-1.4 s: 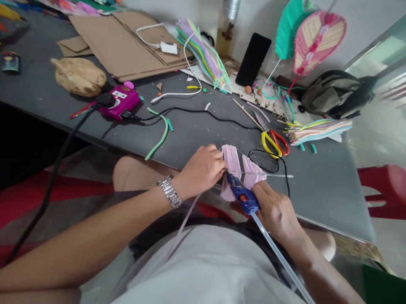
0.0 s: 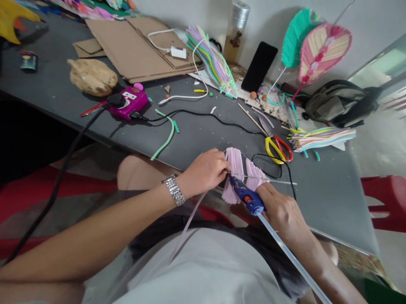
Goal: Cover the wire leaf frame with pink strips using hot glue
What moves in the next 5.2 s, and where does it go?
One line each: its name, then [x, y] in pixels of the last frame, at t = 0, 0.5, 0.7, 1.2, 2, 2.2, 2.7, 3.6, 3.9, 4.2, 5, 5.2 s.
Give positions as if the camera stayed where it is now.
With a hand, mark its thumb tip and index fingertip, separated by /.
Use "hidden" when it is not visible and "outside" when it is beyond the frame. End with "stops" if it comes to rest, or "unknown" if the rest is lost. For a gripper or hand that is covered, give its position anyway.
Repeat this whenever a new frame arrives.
blue hot glue gun: [248, 197] [248, 196] [254, 196] [265, 168] [261, 163] [261, 163] [261, 164] [266, 154] [263, 154] stops
long pink strip: [188, 223] [189, 222] [189, 222] [188, 221] [188, 223] [188, 225] [188, 227] [190, 224] [191, 222] [201, 210] [206, 221] [220, 227]
left hand: [225, 170]/[227, 174] [224, 170]/[227, 174] [223, 170]/[227, 173] [224, 172]/[224, 173] [226, 173]/[227, 174] [225, 174]/[226, 174] [226, 177]/[225, 179] [227, 179]/[226, 181] [224, 178]/[226, 178] [217, 172]/[225, 169] [218, 195]/[219, 196] [220, 196]/[223, 196]
right hand: [256, 201]/[257, 205] [255, 200]/[257, 204] [253, 202]/[256, 202] [249, 175]/[246, 177] [244, 172]/[240, 173] [244, 169]/[239, 171] [244, 169]/[239, 171] [249, 160]/[249, 163] [247, 161]/[247, 163] stops

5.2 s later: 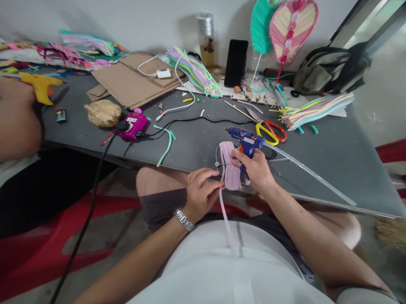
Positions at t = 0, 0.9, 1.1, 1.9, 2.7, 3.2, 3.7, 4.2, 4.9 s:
blue hot glue gun: [247, 140] [247, 140] [247, 139] [247, 140] [250, 181] [247, 181] [246, 183] stops
long pink strip: [224, 211] [213, 211] [216, 211] [239, 214] [247, 214] [248, 212] stops
right hand: [233, 149]/[236, 152] [232, 148]/[235, 151] [232, 148]/[235, 151] [231, 148]/[234, 151] [251, 189]/[255, 191] stops

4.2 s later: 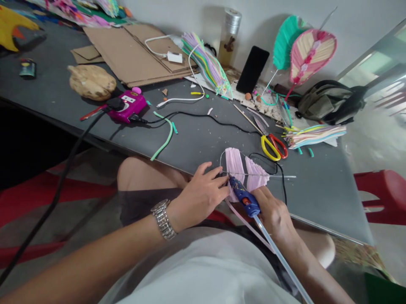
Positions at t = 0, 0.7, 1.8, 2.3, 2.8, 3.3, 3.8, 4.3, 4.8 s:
blue hot glue gun: [245, 197] [244, 196] [258, 194] [249, 199] [250, 198] [247, 201] [244, 199] stops
long pink strip: [248, 225] [248, 228] [231, 232] [230, 233] [227, 228] stops
left hand: [224, 192]/[226, 194] [225, 192]/[226, 194] [221, 174]/[221, 176] [222, 173]/[220, 178] [219, 171]/[222, 175] [221, 172]/[226, 175] stops

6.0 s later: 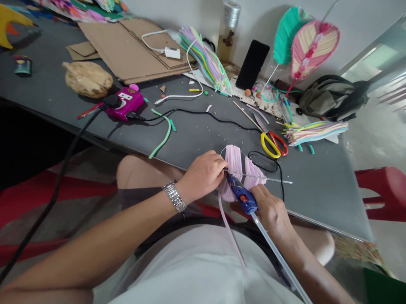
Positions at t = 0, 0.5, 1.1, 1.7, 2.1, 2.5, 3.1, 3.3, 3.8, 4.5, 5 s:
blue hot glue gun: [242, 194] [243, 195] [242, 194] [243, 195] [241, 193] [243, 196] [241, 194] [241, 194] [240, 194] [250, 194] [263, 169]
right hand: [246, 198]/[251, 205] [248, 200]/[252, 205] [252, 200]/[252, 205] [249, 200]/[252, 206] [249, 200]/[251, 205] [249, 203]/[252, 207] [249, 200]/[251, 206] [249, 200]/[251, 207] [247, 199]/[251, 205] [251, 201]/[255, 204] [248, 175]/[249, 174]

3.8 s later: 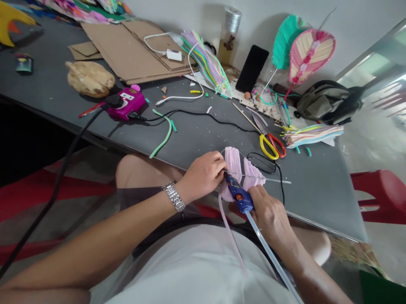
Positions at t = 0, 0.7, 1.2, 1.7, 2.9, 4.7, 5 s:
blue hot glue gun: [239, 193] [250, 194] [262, 169] [255, 167] [250, 165] [331, 188] [327, 190]
left hand: [222, 170]/[226, 172] [220, 169]/[226, 172] [219, 169]/[224, 172] [221, 170]/[224, 171] [223, 173]/[223, 175] [218, 177]/[226, 175] [219, 177]/[225, 175]
right hand: [246, 199]/[250, 206] [250, 201]/[253, 205] [247, 175]/[248, 175] [241, 176]/[240, 172] [237, 172]/[239, 170] [338, 189]/[328, 191] [269, 210]/[268, 206]

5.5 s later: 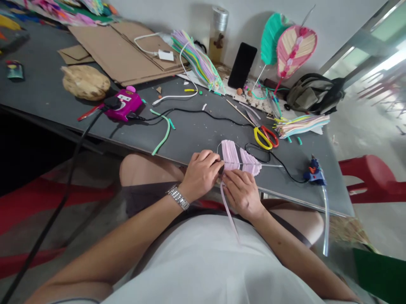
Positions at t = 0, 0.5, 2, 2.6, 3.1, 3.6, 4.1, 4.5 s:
left hand: [221, 170]/[224, 165] [215, 173]/[222, 166] [222, 184]/[225, 184] stops
right hand: [226, 186]/[219, 179] [225, 181]/[217, 176] [225, 180]/[221, 169] [225, 179]/[220, 171] [227, 180]/[220, 171] [226, 180]/[221, 167] [228, 181]/[221, 174] [227, 181]/[222, 174]

